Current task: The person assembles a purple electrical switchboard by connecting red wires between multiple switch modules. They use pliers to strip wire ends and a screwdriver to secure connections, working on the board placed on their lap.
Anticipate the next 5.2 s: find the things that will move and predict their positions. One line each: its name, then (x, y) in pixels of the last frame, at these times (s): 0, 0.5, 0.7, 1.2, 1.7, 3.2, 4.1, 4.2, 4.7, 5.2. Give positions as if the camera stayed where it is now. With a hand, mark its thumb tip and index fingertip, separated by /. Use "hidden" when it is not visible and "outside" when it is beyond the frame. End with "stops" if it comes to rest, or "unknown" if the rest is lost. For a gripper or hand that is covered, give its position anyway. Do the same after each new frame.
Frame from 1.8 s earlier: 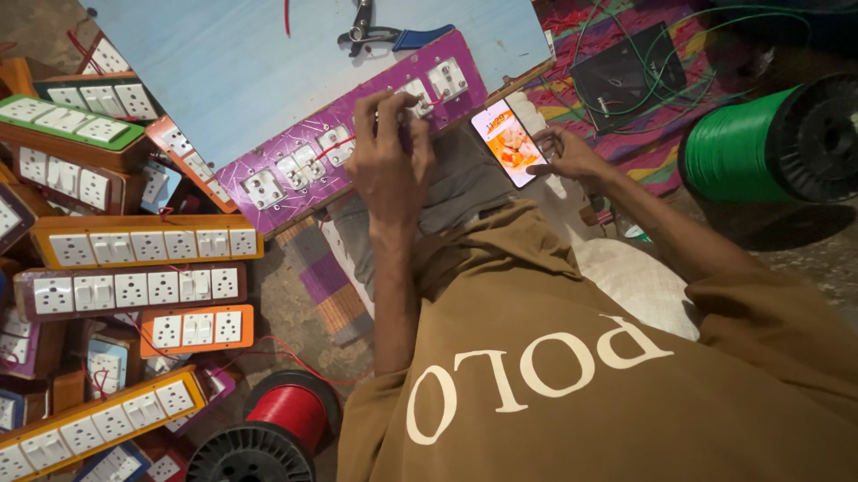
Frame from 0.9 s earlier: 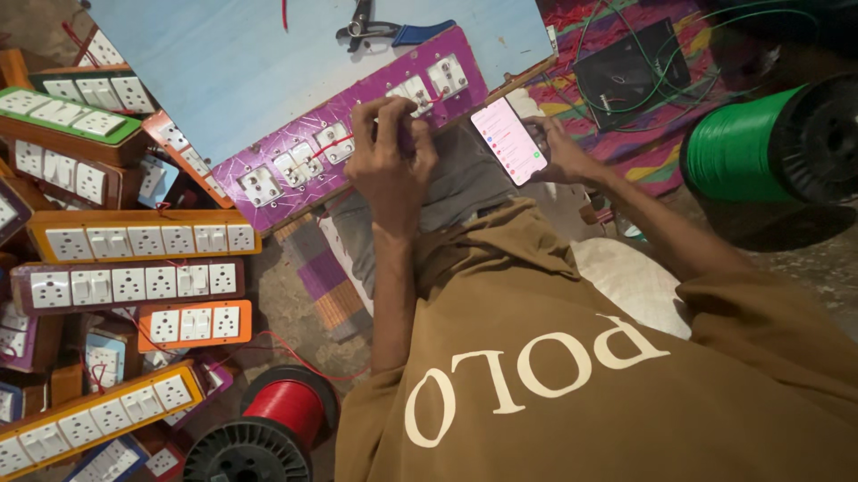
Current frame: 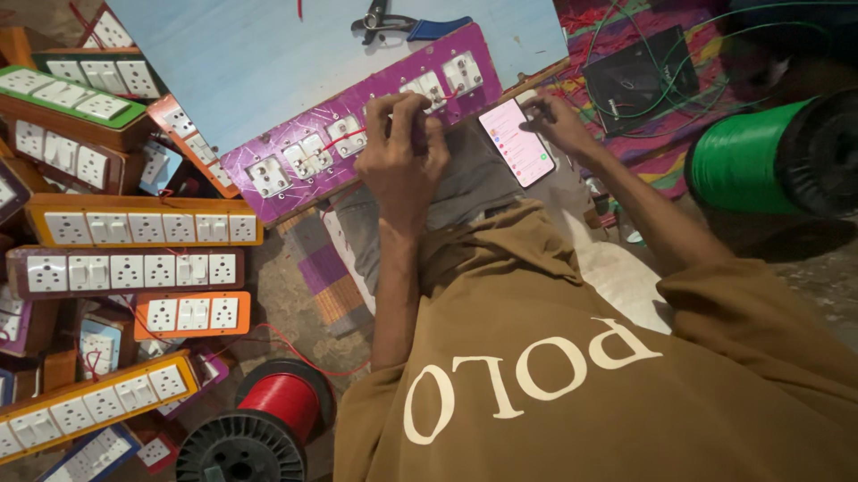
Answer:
black smartphone: (516, 142) (520, 142) (519, 141) (448, 181) stops
blue-handled wire stripper pliers: (394, 24) (394, 24) (394, 24) (394, 24) outside (446, 203) (476, 134) (477, 136) (416, 63) (332, 15)
yellow-handled screwdriver: hidden hidden hidden hidden (304, 110) (304, 110) (304, 110) (304, 110) (304, 110) (353, 127)
long red wire: (290, 345) (290, 345) (290, 345) (290, 345) (290, 345) (306, 371) (321, 371) (320, 372) (321, 374) (313, 371)
left hand: (428, 114)/(423, 100) (428, 113)/(423, 100) (431, 114)/(424, 99) (433, 115)/(412, 95) (422, 117)/(404, 97) (417, 203)/(395, 214) (442, 143)/(424, 127) (466, 153)/(419, 138) (401, 162)/(353, 181) (387, 161)/(351, 145)
right hand: (521, 126)/(526, 109) (522, 148)/(529, 108) (528, 123)/(525, 105) outside outside (429, 212)/(426, 196) (483, 140)/(480, 102) (479, 151)/(480, 112) (408, 99)/(412, 21) (322, 73)/(292, 24)

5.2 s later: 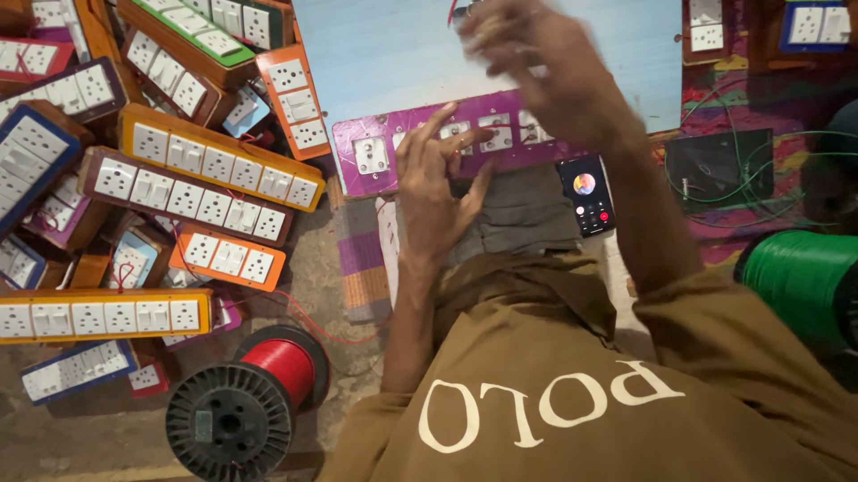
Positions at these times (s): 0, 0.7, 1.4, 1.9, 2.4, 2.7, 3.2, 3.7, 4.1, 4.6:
yellow-handled screwdriver: (497, 121) (552, 160) (636, 89) (526, 165) (528, 166) (546, 154) (541, 147) (539, 156) (538, 155) (545, 162)
long red wire: (335, 337) (346, 321) (344, 329) (344, 339) (342, 336) (342, 339) (344, 338) (352, 332) stops
left hand: (494, 162)/(470, 137) (502, 160)/(487, 139) (501, 143)/(478, 148) (470, 150)/(465, 153) (471, 155)/(472, 144) (476, 157)/(481, 132) (494, 151)/(463, 158) (480, 157)/(482, 144) (493, 148)/(487, 135) (495, 154)/(486, 133)
right hand: (482, 64)/(482, 14) (497, 166)/(514, 146) (634, 101)/(625, 62) (506, 154)/(510, 149) (501, 153)/(505, 141) (498, 146)/(518, 112) (539, 142)/(567, 120) (511, 151)/(523, 138) (532, 144)/(539, 139) (510, 153)/(525, 132)

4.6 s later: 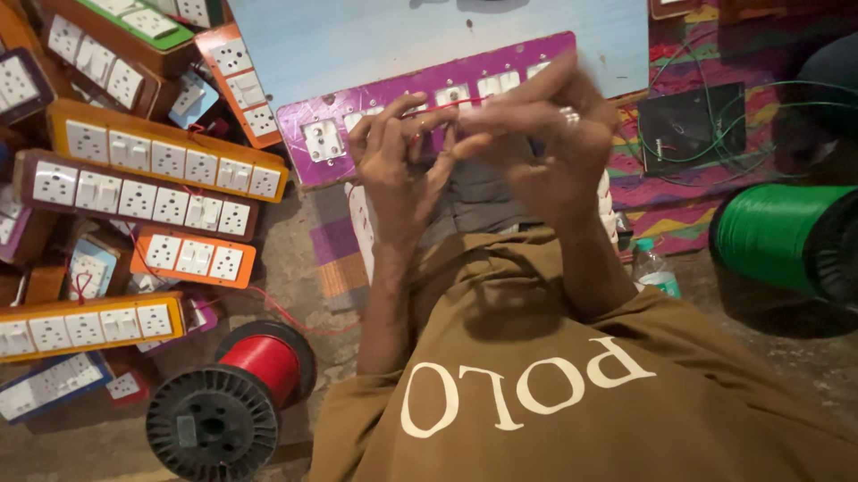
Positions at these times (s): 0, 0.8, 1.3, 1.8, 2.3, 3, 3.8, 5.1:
yellow-handled screwdriver: (499, 139) (431, 161) (395, 171) (435, 152) (423, 169) (323, 173) (352, 162) (345, 163)
long red wire: (319, 329) (312, 341) (308, 350) (325, 330) (321, 339) (294, 343) (304, 345) (305, 343)
left hand: (454, 133)/(440, 112) (459, 145)/(435, 111) (416, 149)/(385, 150) (417, 138)/(399, 142) (408, 173)/(389, 182) (397, 164)/(389, 142) (398, 170)/(385, 136) (426, 150)/(400, 117)
right hand: (462, 133)/(472, 109) (449, 145)/(479, 96) (445, 114)/(444, 87) (417, 133)/(417, 112) (410, 178)/(411, 168) (406, 141)/(398, 142) (418, 143)/(402, 145) (399, 154)/(380, 131)

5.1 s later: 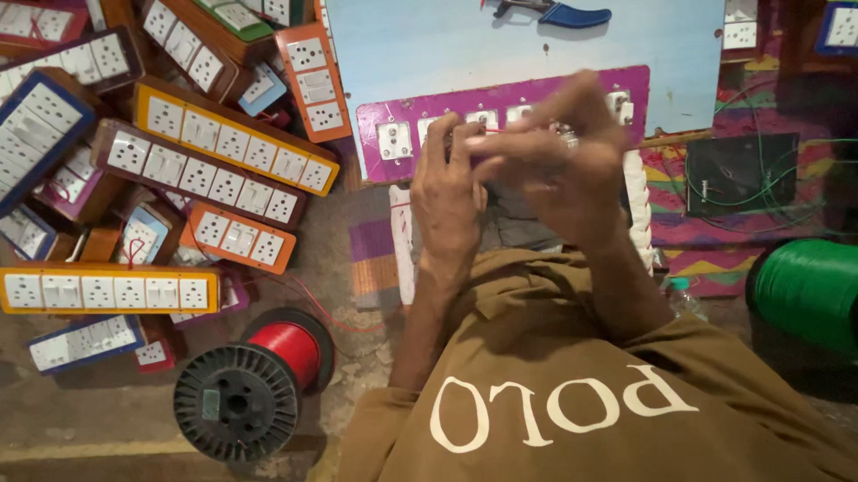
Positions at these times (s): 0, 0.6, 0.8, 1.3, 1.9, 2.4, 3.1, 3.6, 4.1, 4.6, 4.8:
blue-handled wire stripper pliers: (539, 8) (539, 8) (539, 8) (539, 8) (488, 139) (470, 186) (515, 193) (526, 157) (521, 144) (563, 107) outside
yellow-handled screwdriver: (499, 153) (494, 168) (493, 149) (555, 14) (500, 68) stops
long red wire: (349, 325) (347, 326) (347, 332) (345, 328) (347, 320) (346, 346) (344, 317) (344, 321) (321, 320) (297, 346) (301, 347)
left hand: (491, 158)/(474, 123) (485, 167)/(474, 126) (471, 161)/(469, 130) (490, 143)/(481, 135) (494, 137)/(470, 116) (444, 164)/(433, 152) (465, 180)/(436, 210) (456, 144)/(459, 133) (477, 140)/(461, 121) (496, 127)/(455, 132) (473, 141)/(442, 129)
right hand: (485, 156)/(482, 132) (468, 176)/(495, 128) (483, 165)/(476, 147) (560, 20)/outside outside (465, 208)/(455, 205) (496, 215)/(494, 191) (523, 177)/(544, 103) (535, 176)/(535, 105) (519, 127)/(543, 70) (492, 54)/outside

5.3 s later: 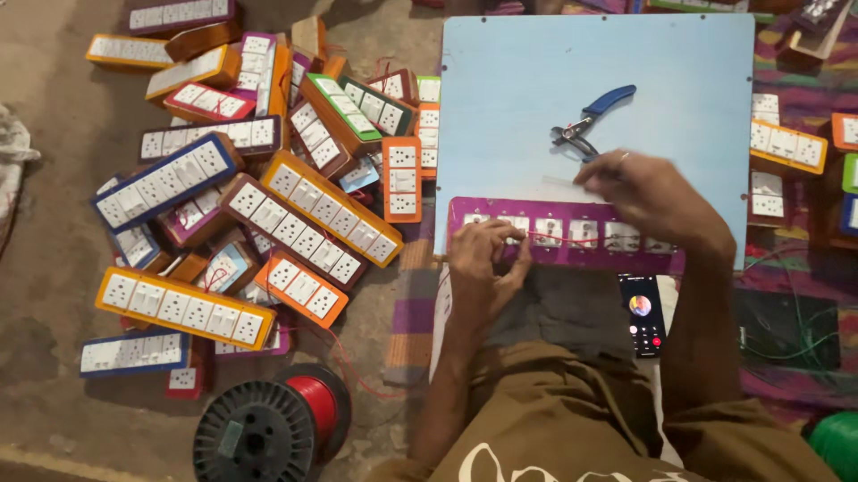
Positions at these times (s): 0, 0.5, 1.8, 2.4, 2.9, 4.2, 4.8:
yellow-handled screwdriver: (590, 185) (606, 239) (548, 267) (538, 266) (540, 269) (551, 276) (554, 253)
left hand: (527, 244)/(513, 241) (533, 241)/(518, 238) (518, 239)/(523, 223) (516, 239)/(522, 222) (516, 243)/(522, 222) (514, 243)/(519, 224) (526, 248)/(515, 245)
right hand: (593, 187)/(586, 181) (607, 232)/(602, 218) (539, 252)/(542, 238) (536, 263)/(542, 243) (534, 250)/(544, 236) (545, 269)/(539, 240) (539, 267)/(547, 224)

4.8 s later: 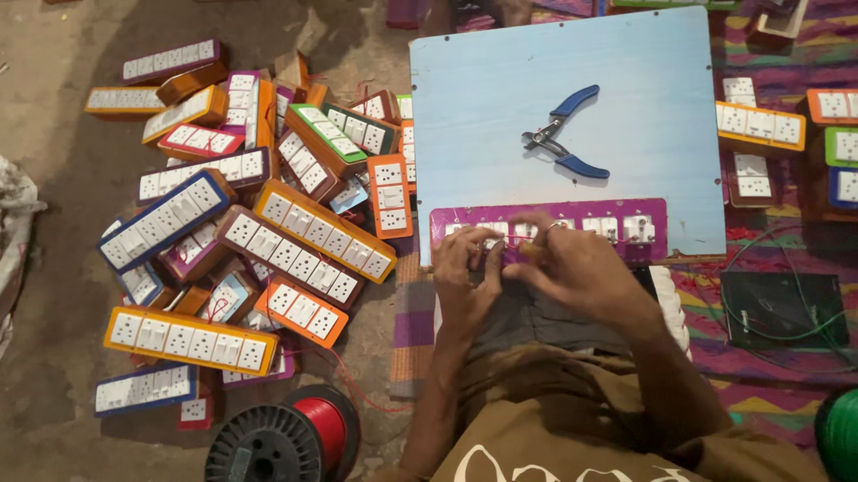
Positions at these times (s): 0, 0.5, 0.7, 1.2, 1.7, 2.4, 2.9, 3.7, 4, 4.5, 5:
yellow-handled screwdriver: (528, 249) (518, 251) (516, 250) (518, 241) (526, 236) (518, 249) (547, 230) (494, 252) (510, 242) (507, 244) (505, 237)
long red wire: (370, 402) (374, 403) (373, 403) (374, 402) (373, 399) (376, 398) (380, 395) (380, 397) (381, 395) stops
left hand: (501, 247)/(490, 246) (504, 247)/(487, 241) (502, 243)/(476, 251) (501, 246)/(483, 249) (500, 245)/(479, 254) (505, 254)/(481, 252) (503, 253)/(472, 262) (494, 251)/(467, 249) (454, 264)/(461, 252) (478, 262)/(478, 241) (475, 257)/(478, 242)
right hand: (515, 265)/(518, 222) (507, 236)/(507, 228) (509, 236)/(501, 230) (514, 237)/(499, 223) (515, 230)/(503, 213) (499, 244)/(489, 221) (528, 218)/(534, 191) (482, 243)/(470, 232) (490, 237)/(477, 238) (499, 232)/(480, 236) (497, 234)/(481, 229)

